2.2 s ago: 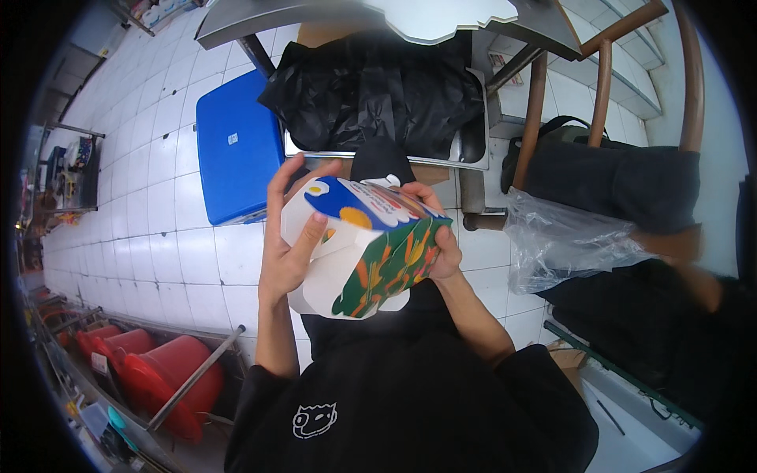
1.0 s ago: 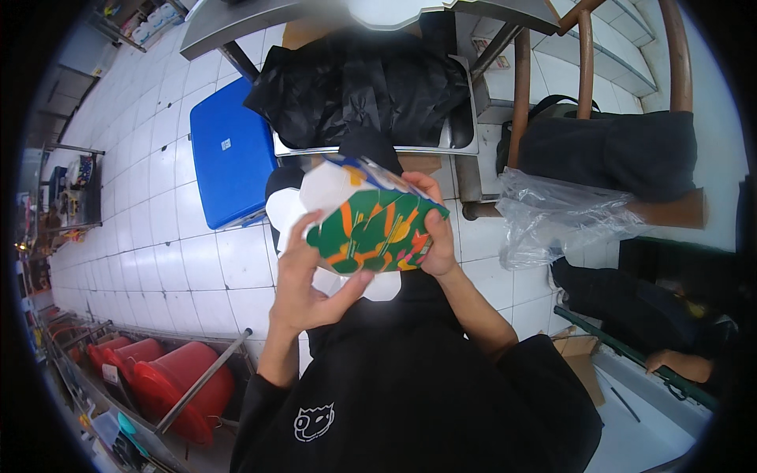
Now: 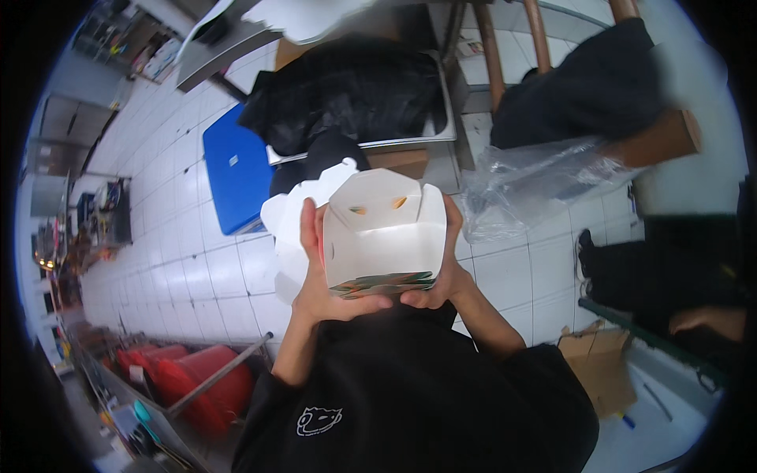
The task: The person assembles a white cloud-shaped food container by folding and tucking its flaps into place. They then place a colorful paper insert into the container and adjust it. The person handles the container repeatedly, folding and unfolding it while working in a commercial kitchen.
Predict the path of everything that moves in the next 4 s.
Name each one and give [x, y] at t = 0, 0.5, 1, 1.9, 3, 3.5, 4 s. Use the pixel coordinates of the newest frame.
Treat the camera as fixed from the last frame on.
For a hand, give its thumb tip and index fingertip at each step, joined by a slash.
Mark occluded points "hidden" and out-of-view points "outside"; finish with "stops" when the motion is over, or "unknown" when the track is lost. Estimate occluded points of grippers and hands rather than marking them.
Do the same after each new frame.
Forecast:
colorful paper food box: [383, 236] [357, 231] [405, 219] [295, 288] [300, 248] [336, 204] [317, 159]
left hand: [385, 303]/[300, 200] [369, 279]/[340, 205] [383, 263]/[385, 219] [306, 339]/[293, 276] [297, 270]/[288, 235] [330, 235]/[329, 206] [379, 206]/[376, 177]
right hand: [397, 296]/[438, 195] [369, 278]/[415, 203] [385, 273]/[456, 207] outside [559, 231]/[565, 198] unknown

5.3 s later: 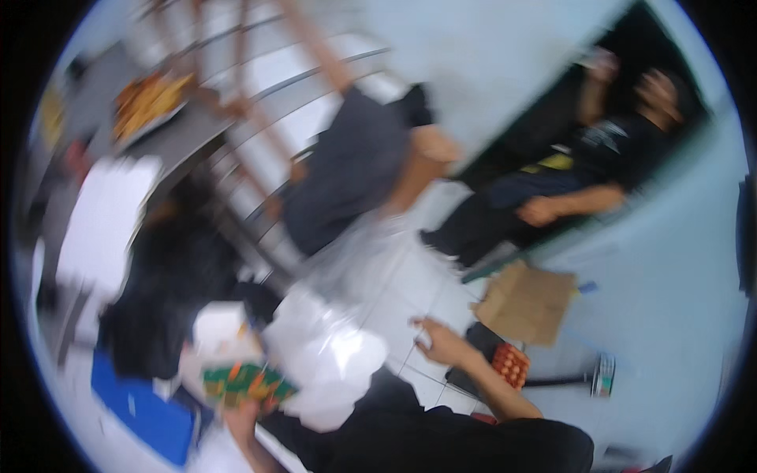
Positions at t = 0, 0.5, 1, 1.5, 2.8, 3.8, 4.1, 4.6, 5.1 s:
colorful paper food box: [233, 361] [232, 314] [243, 253] [247, 273] [292, 339] [304, 284] [294, 278] [310, 297] [172, 119]
left hand: [263, 384]/[236, 352] [264, 373]/[170, 318] [261, 295]/[167, 234] [255, 302]/[197, 249] [262, 344]/[260, 331] [281, 314]/[262, 284] [284, 310]/[263, 277] [283, 316]/[268, 281] [147, 117]/[139, 120]
right hand: [416, 342]/[413, 324] [257, 344]/[245, 246] [267, 283]/[284, 181] [265, 295]/[257, 212] [306, 322]/[296, 304] [297, 275]/[306, 258] [299, 268]/[313, 247] [322, 283]/[312, 268] [352, 316]/[353, 296]

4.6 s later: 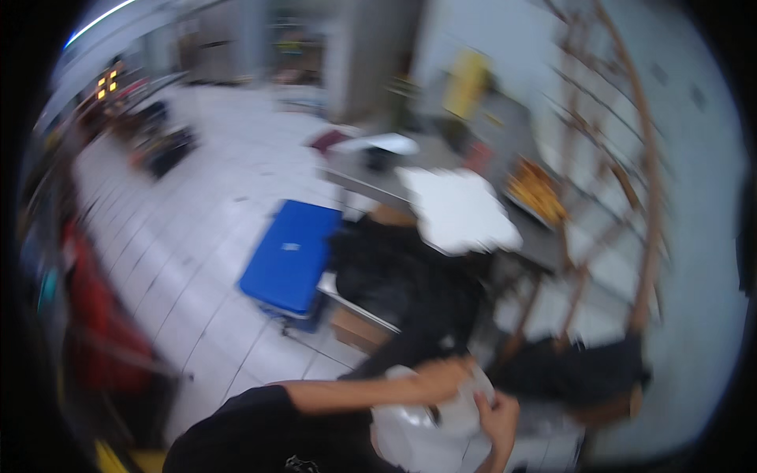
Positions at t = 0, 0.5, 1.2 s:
colorful paper food box: [465, 400] [539, 225] [541, 222]
left hand: [447, 384]/[469, 363] [531, 204]/[521, 196] [456, 229]/[474, 220]
right hand: [484, 403]/[488, 391] [456, 437]/[473, 431] [447, 443]/[454, 440]

